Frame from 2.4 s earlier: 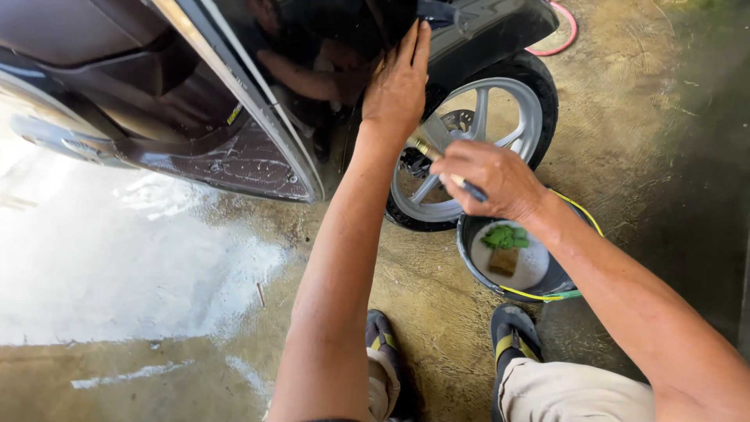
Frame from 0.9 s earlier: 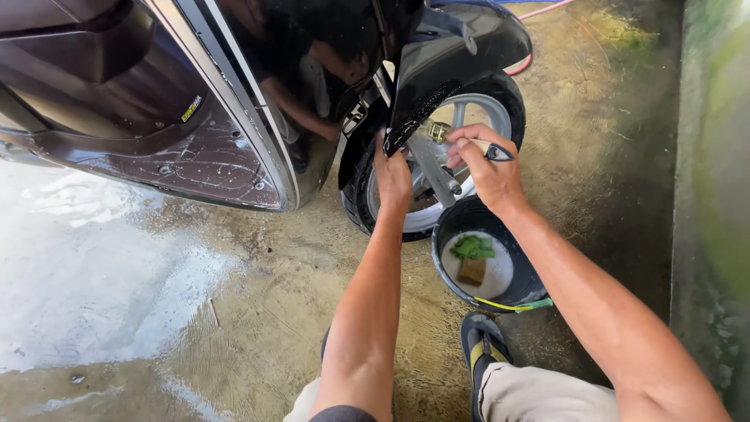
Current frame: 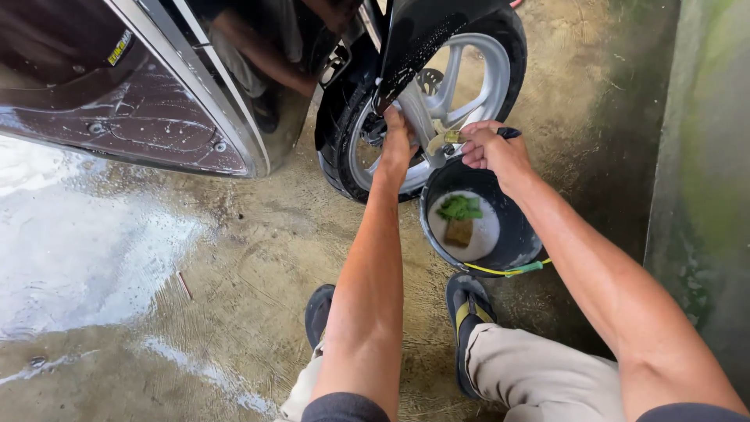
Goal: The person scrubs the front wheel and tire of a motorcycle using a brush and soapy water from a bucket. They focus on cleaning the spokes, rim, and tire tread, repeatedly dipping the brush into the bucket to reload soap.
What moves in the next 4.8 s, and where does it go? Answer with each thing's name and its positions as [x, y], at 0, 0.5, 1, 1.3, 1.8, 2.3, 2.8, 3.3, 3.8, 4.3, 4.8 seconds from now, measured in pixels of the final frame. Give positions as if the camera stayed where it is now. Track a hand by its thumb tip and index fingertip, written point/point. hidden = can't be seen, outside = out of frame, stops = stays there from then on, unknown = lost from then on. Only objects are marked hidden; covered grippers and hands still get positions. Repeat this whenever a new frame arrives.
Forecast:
paintbrush with black-tipped wooden handle: [471, 136] [488, 144] [493, 147] [501, 197] [500, 238] [500, 238] [513, 187] [514, 103] [471, 107] [472, 92] [479, 134]
left hand: [386, 99]/[403, 109] [410, 115]/[409, 127] [435, 180]/[436, 183] [469, 212]/[469, 214] [457, 266]/[456, 254] [471, 267]/[465, 261] [450, 201]/[447, 195] [415, 139]/[404, 128] [419, 123]/[388, 99] [410, 114]/[390, 99] [425, 100]/[396, 97]
right hand: [474, 132]/[466, 130] [497, 133]/[481, 139] [503, 137]/[490, 142] [505, 192]/[500, 192] [500, 237]/[495, 238] [498, 238]/[497, 243] [510, 179]/[510, 186] [504, 100]/[502, 107] [485, 98]/[474, 105] [480, 82]/[468, 86] [473, 136]/[469, 146]

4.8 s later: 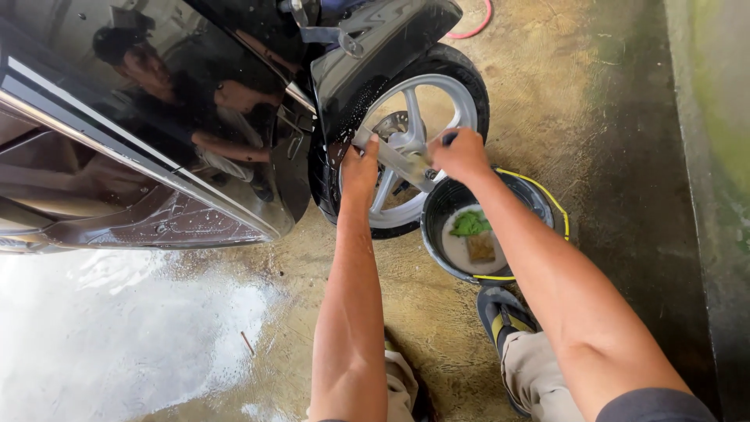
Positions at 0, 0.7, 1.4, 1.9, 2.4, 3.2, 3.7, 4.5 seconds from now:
paintbrush with black-tipped wooden handle: [436, 149] [425, 139] [411, 124] [412, 130] [407, 133] [414, 131] [419, 131] [413, 131]
left hand: [374, 135]/[355, 136] [379, 149]/[363, 143] [386, 152]/[371, 139] [385, 154]/[374, 140] [388, 154]/[376, 145] [389, 152]/[375, 144] [391, 151]/[362, 144] [373, 127]/[365, 158]
right hand: [432, 152]/[430, 163] [421, 138]/[417, 135] [411, 128]/[409, 129] [407, 131]/[406, 128] [402, 134]/[401, 132] [414, 131]/[411, 127] [420, 132]/[417, 131] [416, 133]/[411, 129]

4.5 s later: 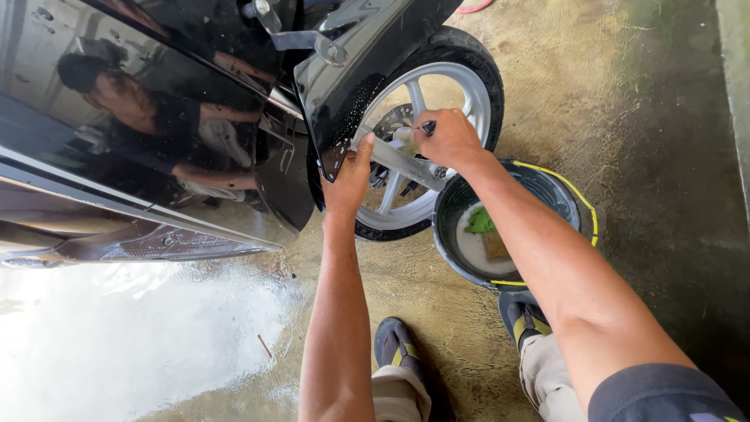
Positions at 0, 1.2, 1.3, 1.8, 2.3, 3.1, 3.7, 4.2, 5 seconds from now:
paintbrush with black-tipped wooden handle: [417, 132] [437, 133] [449, 123] [458, 139] [445, 131] [424, 127] [421, 134] [403, 131] [394, 163]
left hand: [373, 136]/[366, 168] [382, 135]/[366, 145] [384, 136]/[364, 145] [383, 137]/[366, 156] [381, 132]/[368, 150] [383, 137]/[357, 146] [381, 131]/[363, 144] [387, 151]/[362, 154] [340, 165]/[336, 138]
right hand: [420, 134]/[415, 130] [446, 140]/[437, 138] [449, 122]/[442, 117] [452, 143]/[449, 138] [444, 129]/[444, 123] [426, 126]/[420, 123] [426, 141]/[422, 147] [402, 133]/[392, 132] [407, 176]/[404, 182]

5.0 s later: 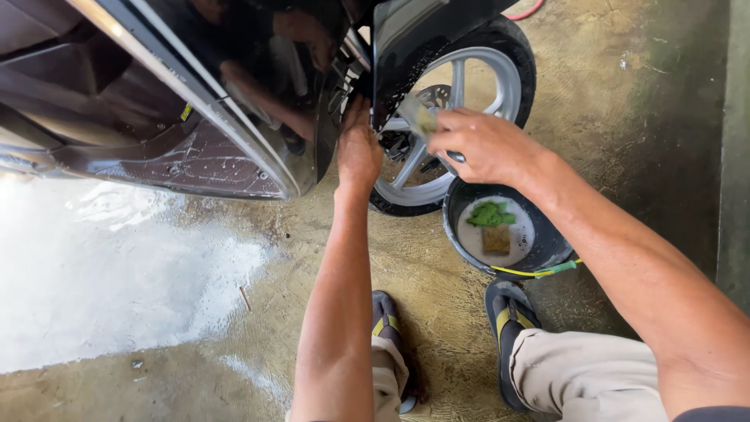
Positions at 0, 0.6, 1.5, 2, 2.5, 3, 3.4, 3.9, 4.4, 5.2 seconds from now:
paintbrush with black-tipped wooden handle: [434, 134] [417, 140] [418, 157] [418, 152] [405, 162] [399, 177] [390, 167] [405, 150] [390, 153] [396, 159]
left hand: [368, 133]/[370, 106] [372, 143]/[370, 97] [373, 149]/[367, 101] stops
right hand: [444, 149]/[439, 154] [424, 156]/[412, 151] [419, 177]/[414, 171] [426, 176]/[417, 172] [418, 173]/[393, 166] [412, 184]/[393, 180] [403, 179]/[388, 176] [410, 172]/[397, 166] [405, 167]/[387, 161] [405, 178]/[392, 167]

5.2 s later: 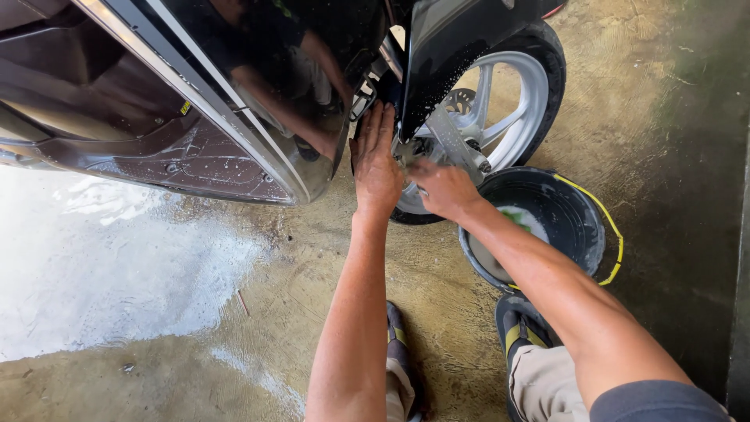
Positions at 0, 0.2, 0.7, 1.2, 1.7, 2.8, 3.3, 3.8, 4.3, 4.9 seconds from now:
paintbrush with black-tipped wooden handle: [412, 165] [436, 154] [419, 173] [419, 180] [420, 170] [409, 180] [416, 172] [416, 186] [433, 158] [415, 194]
left hand: [390, 157]/[392, 107] [389, 155]/[391, 105] [388, 153]/[388, 104] [388, 154]/[388, 106] [389, 151]/[390, 105] [388, 155]/[389, 107] [386, 155]/[390, 106] [385, 154]/[388, 107] [388, 155]/[373, 111] [378, 167]/[340, 139]
right hand: [420, 186]/[408, 174] [439, 178]/[428, 165] [433, 184]/[411, 179] [435, 193]/[417, 189] [431, 197]/[420, 193] [425, 197]/[408, 196] [431, 192]/[420, 190] [430, 209]/[411, 199] [440, 185]/[427, 176] [408, 200]/[409, 198]

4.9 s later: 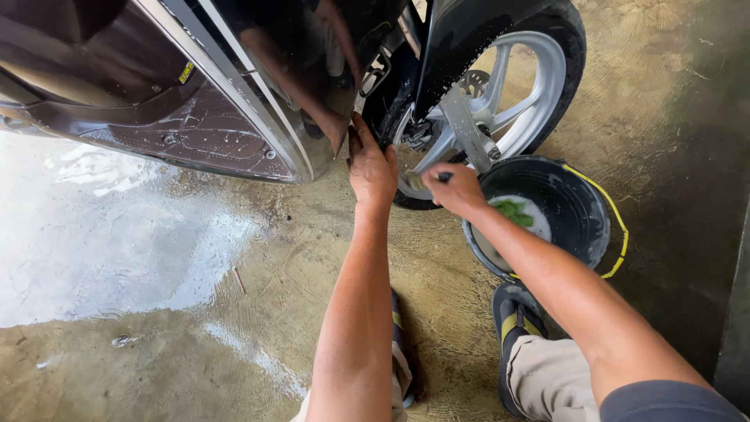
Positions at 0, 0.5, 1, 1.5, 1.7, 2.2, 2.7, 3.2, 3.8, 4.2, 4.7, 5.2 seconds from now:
paintbrush with black-tipped wooden handle: [427, 179] [430, 170] [432, 188] [469, 134] [453, 162] [462, 138] [452, 198] [452, 206] [486, 205] [520, 196] [510, 192] [477, 185]
black bucket with yellow handle: [537, 219] [537, 219] [537, 219] [537, 219] [537, 219] [537, 219] [537, 219] [537, 219] [580, 230] [634, 240] stops
left hand: [390, 149]/[354, 117] [395, 148]/[356, 116] [396, 151]/[355, 120] [397, 143]/[365, 121] [399, 143]/[367, 122] [402, 143]/[368, 120] [401, 144]/[369, 122] [403, 153]/[360, 146] [439, 183]/[438, 187] [435, 182]/[436, 185] [442, 181]/[440, 184] [443, 178]/[444, 182]
right hand: [419, 184]/[420, 183] [421, 167]/[418, 164] [430, 191]/[424, 186] [464, 134]/[456, 126] [445, 164]/[439, 155] [462, 139]/[451, 131] [451, 204]/[447, 204] [449, 212]/[447, 210] [483, 223]/[482, 218] [515, 207]/[514, 202] [505, 200]/[499, 191] [482, 210]/[476, 203]

